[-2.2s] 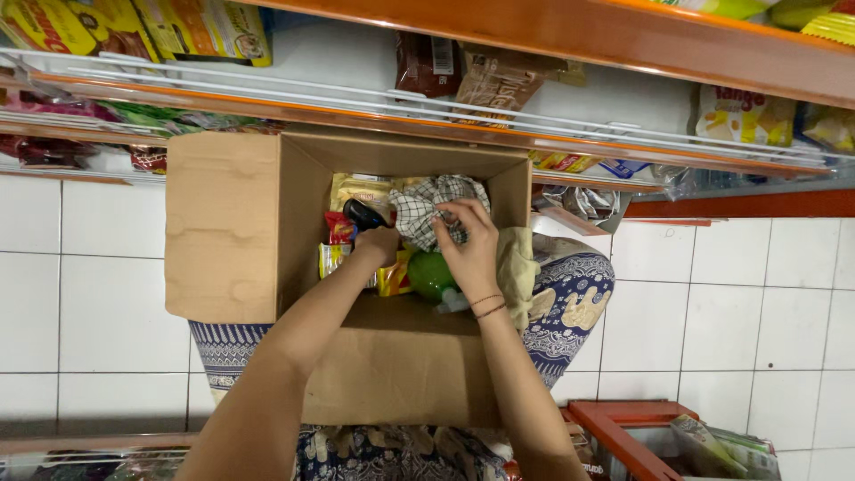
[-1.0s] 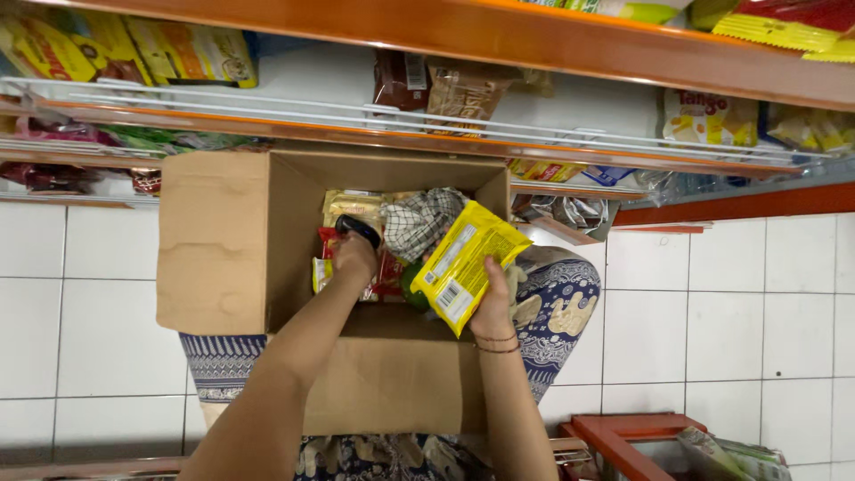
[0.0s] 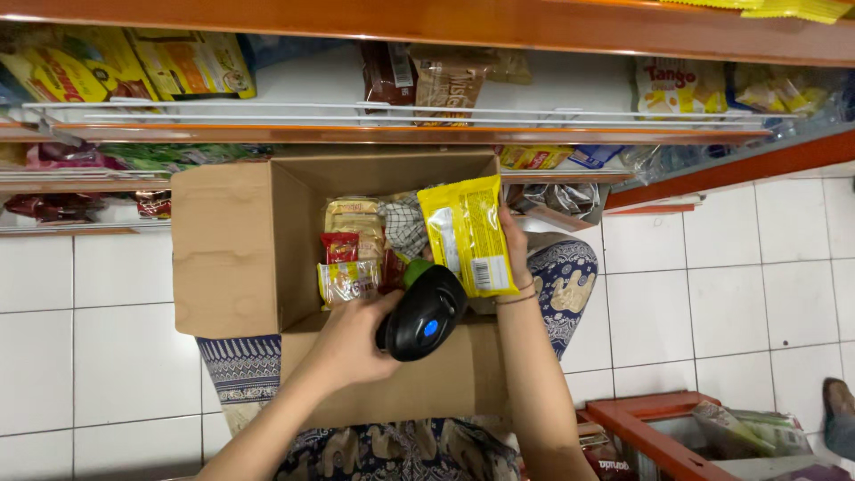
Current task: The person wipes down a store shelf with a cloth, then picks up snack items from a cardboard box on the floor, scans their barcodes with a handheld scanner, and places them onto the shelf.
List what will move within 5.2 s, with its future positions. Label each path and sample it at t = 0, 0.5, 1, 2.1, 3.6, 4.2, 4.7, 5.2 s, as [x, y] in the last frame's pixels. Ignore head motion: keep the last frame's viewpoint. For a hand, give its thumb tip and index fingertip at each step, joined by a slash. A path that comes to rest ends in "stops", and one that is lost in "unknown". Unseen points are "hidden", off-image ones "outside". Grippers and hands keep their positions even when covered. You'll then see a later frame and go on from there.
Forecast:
yellow Nabati wafer pack: [468, 237] [464, 239] [449, 249] outside outside outside stops
black handheld barcode scanner: [419, 315] [407, 314] [366, 224] hidden hidden [354, 206] stops
left hand: [405, 349]/[410, 301] [384, 349]/[387, 299] [373, 256]/[367, 211] [536, 73]/outside outside [400, 243]/[400, 227] [423, 253]/[424, 222] [419, 245]/[395, 207]
right hand: [506, 207]/[470, 195] [498, 211]/[447, 202] [460, 229]/[431, 232] [632, 47]/outside outside [520, 206]/[541, 185] [475, 234]/[480, 219] [472, 229]/[476, 213]

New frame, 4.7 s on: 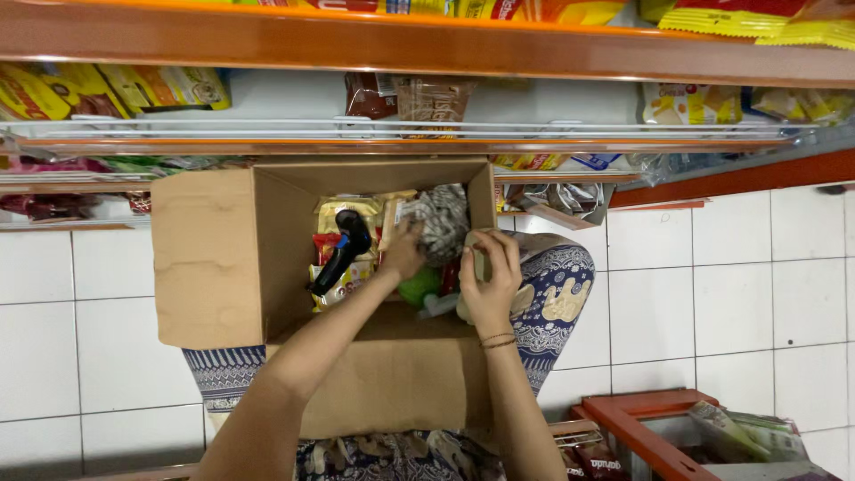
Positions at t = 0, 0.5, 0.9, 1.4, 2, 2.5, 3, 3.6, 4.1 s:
tan Twister snack pack: [395, 220] [397, 213] [401, 232] [436, 263] [387, 235] [360, 105] stops
left hand: [420, 252]/[422, 221] [416, 246]/[392, 205] [388, 260]/[390, 223] [384, 285]/[392, 247] [382, 252]/[344, 200] [322, 129]/[299, 98] [336, 112]/[314, 97] [342, 112]/[337, 107] [378, 228]/[375, 220]
right hand: [470, 249]/[476, 234] [468, 244]/[472, 228] [460, 240]/[466, 218] [453, 260]/[462, 246] [421, 256]/[443, 223] [457, 119]/[487, 87] [461, 110]/[469, 97] [457, 106]/[467, 98] [467, 191]/[478, 175]

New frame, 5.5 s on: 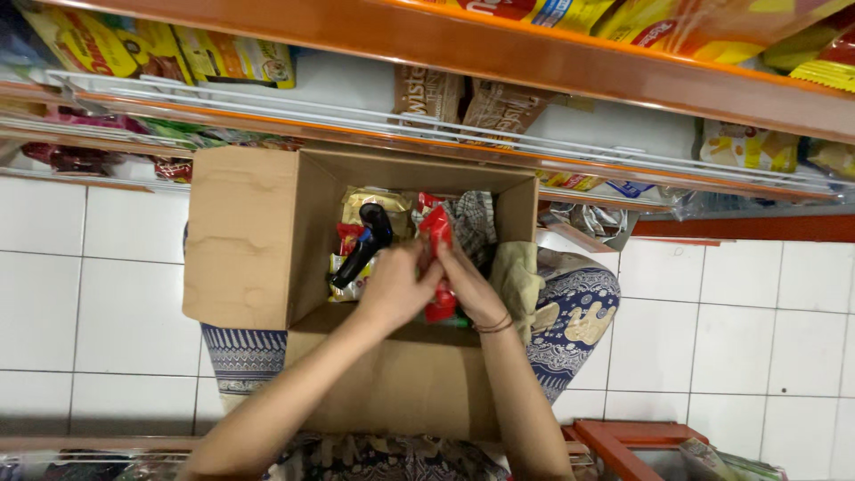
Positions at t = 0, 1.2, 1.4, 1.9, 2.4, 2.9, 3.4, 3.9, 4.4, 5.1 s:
black handheld barcode scanner: [366, 240] [442, 297] [462, 338] [409, 258] [371, 222] [359, 233] stops
red Twister snack pack: [438, 262] [493, 267] [501, 271] [500, 265] [474, 267] [477, 242] [423, 163] [417, 97] [422, 102] [415, 101]
left hand: [439, 262]/[433, 253] [417, 326]/[418, 295] [419, 357]/[435, 316] [384, 291]/[379, 252] [360, 247]/[386, 213] [439, 287]/[444, 239] [388, 184]/[398, 134] [401, 96]/[390, 77] [394, 103]/[390, 96] [379, 114]/[381, 77]
right hand: [449, 240]/[442, 234] [522, 234]/[487, 233] [526, 240]/[485, 242] [515, 242]/[481, 248] [482, 248]/[484, 223] [467, 269]/[532, 212] [477, 188]/[503, 163] [480, 142]/[515, 114] [479, 142]/[512, 110] [432, 134]/[451, 95]

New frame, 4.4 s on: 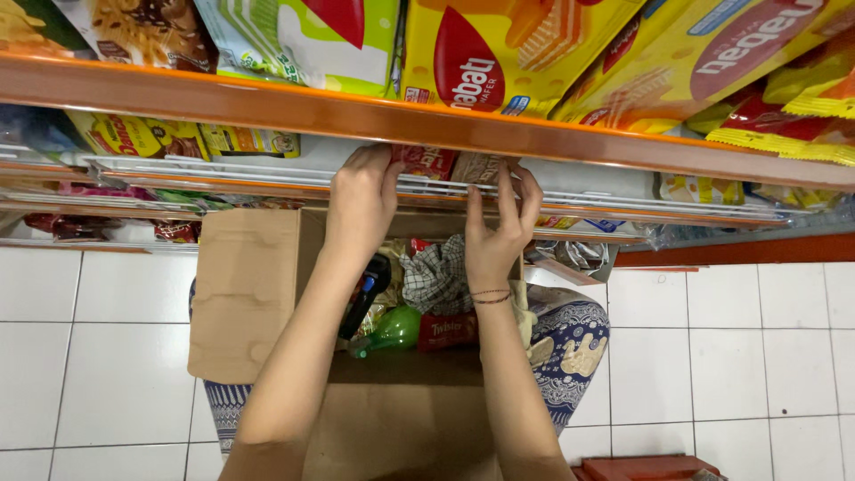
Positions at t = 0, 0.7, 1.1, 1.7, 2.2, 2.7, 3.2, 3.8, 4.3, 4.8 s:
red Twister snack pack: [448, 330] [448, 330] [448, 330] [448, 330] [448, 330] [437, 327] [420, 306] [564, 258] [576, 188] [545, 180]
left hand: [397, 163]/[393, 158] [384, 173]/[385, 143] [390, 165]/[386, 161] [396, 168]/[388, 166] [384, 300]/[387, 299] [421, 322]/[415, 314] [419, 291]/[413, 284] [506, 276]/[515, 244] [461, 197]/[462, 168] [462, 196]/[463, 161]
right hand: [473, 190]/[499, 162] [431, 187]/[446, 153] [424, 191]/[434, 163] [423, 207]/[441, 168] [440, 275]/[438, 250] [441, 266]/[442, 247] [426, 295]/[419, 279] [537, 267]/[559, 242] [575, 198]/[587, 180] [568, 184]/[573, 186]

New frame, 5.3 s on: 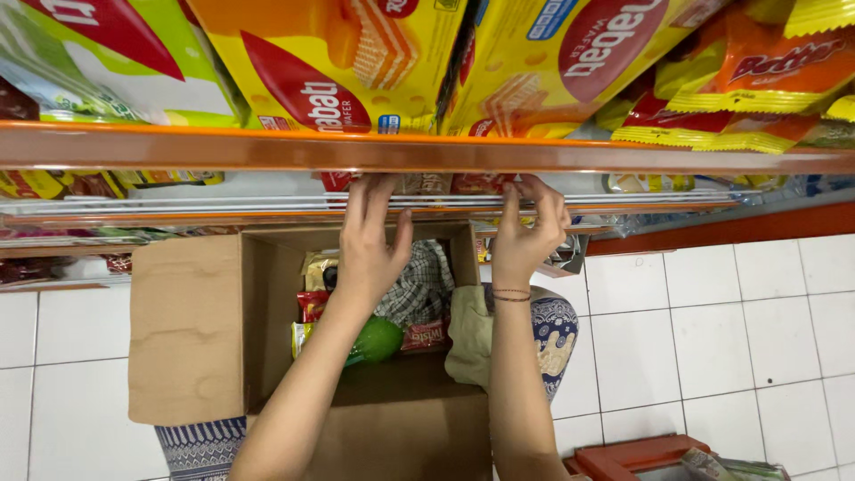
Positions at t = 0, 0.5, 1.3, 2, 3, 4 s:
black handheld barcode scanner: [330, 277] [330, 277] [325, 279] [322, 281] [240, 316] [303, 400]
red Twister snack pack: [482, 184] [478, 186] [480, 166] stops
yellow and white Tango wafer pack: [302, 338] [302, 338] hidden hidden [315, 312] [441, 386]
left hand: [403, 212]/[396, 174] [403, 217]/[396, 176] [354, 302]/[349, 295] [336, 317]/[312, 297] [291, 342]/[279, 321] [341, 426]/[335, 400]
right hand: [509, 187]/[519, 180] [506, 184]/[513, 177] [435, 286]/[434, 276] [376, 311]/[376, 303] [347, 310]/[336, 302] [473, 409]/[439, 314]

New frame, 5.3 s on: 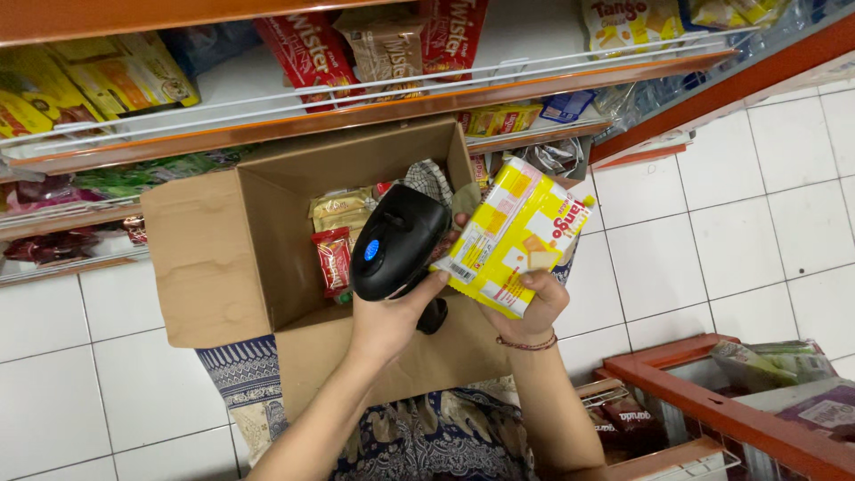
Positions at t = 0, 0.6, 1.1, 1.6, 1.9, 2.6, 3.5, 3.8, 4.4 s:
black handheld barcode scanner: [397, 247] [417, 302] [439, 324] [439, 304] [462, 274] [571, 168] [627, 82] [629, 76] [390, 199]
yellow and white Tango wafer pack: [516, 238] [539, 217] [540, 214] [545, 210] [517, 208] [631, 130] hidden hidden [659, 19]
left hand: [447, 277]/[434, 238] [432, 323]/[423, 295] [444, 346]/[440, 308] [457, 331]/[447, 294] [487, 314]/[459, 241] [591, 201]/[581, 130] [629, 109]/[625, 71] [629, 105]/[624, 70] [405, 224]/[388, 196]
right hand: [528, 281]/[495, 199] [555, 253]/[522, 179] [559, 251]/[526, 177] [524, 260]/[536, 190] [487, 258]/[510, 192] [658, 159]/[668, 152] [680, 54]/[692, 49] [680, 55]/[692, 50] [598, 137]/[602, 123]

